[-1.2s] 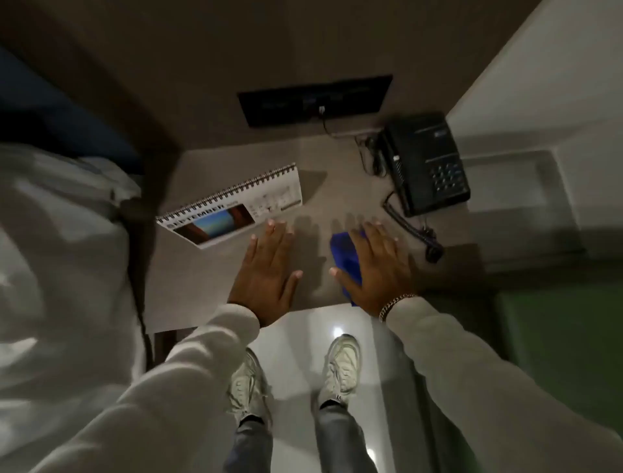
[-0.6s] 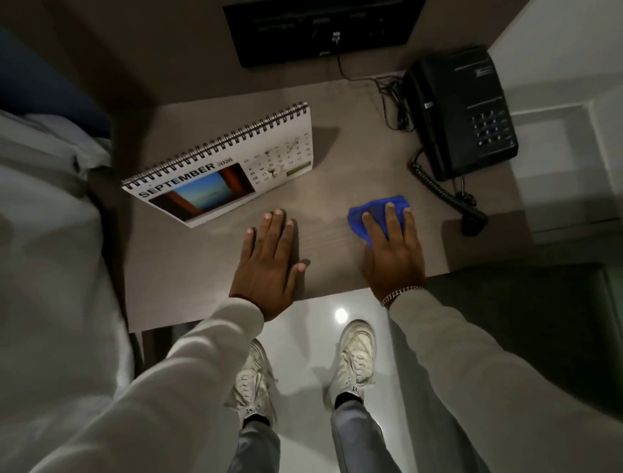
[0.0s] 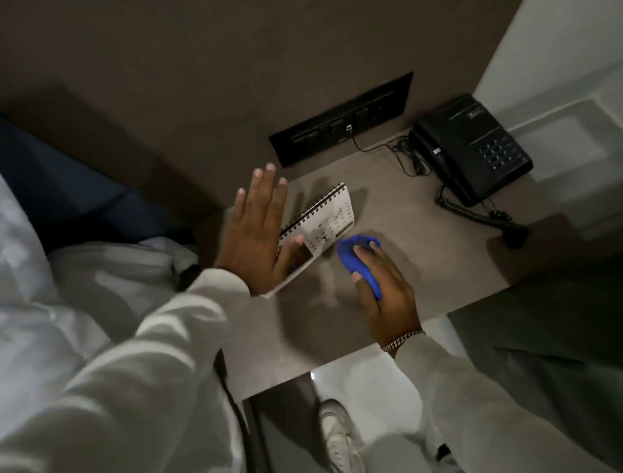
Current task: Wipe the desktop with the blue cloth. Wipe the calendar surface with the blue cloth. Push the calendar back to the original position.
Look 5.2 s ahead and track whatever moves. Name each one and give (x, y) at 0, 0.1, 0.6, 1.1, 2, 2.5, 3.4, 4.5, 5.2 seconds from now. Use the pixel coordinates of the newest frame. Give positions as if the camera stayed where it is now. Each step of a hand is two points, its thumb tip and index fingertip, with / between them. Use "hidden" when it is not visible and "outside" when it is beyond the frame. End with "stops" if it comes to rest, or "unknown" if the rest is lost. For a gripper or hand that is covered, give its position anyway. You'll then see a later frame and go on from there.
blue cloth: (360, 261) (358, 261) (343, 257) (317, 255) (331, 249) (337, 242) (316, 278) (429, 252) (429, 285)
left hand: (301, 234)/(281, 183) (301, 241)/(290, 185) (299, 255)/(309, 199) (304, 260)/(310, 199) (306, 258)/(313, 199) (303, 258)/(311, 201) (298, 258)/(306, 202) (332, 316)/(295, 295) (178, 253)/(216, 244)
right hand: (360, 274)/(360, 248) (356, 270)/(362, 244) (337, 249)/(355, 232) (292, 259)/(311, 239) (306, 251)/(326, 235) (318, 243)/(338, 228) (311, 294)/(313, 261) (401, 267)/(408, 219) (347, 166)/(352, 157)

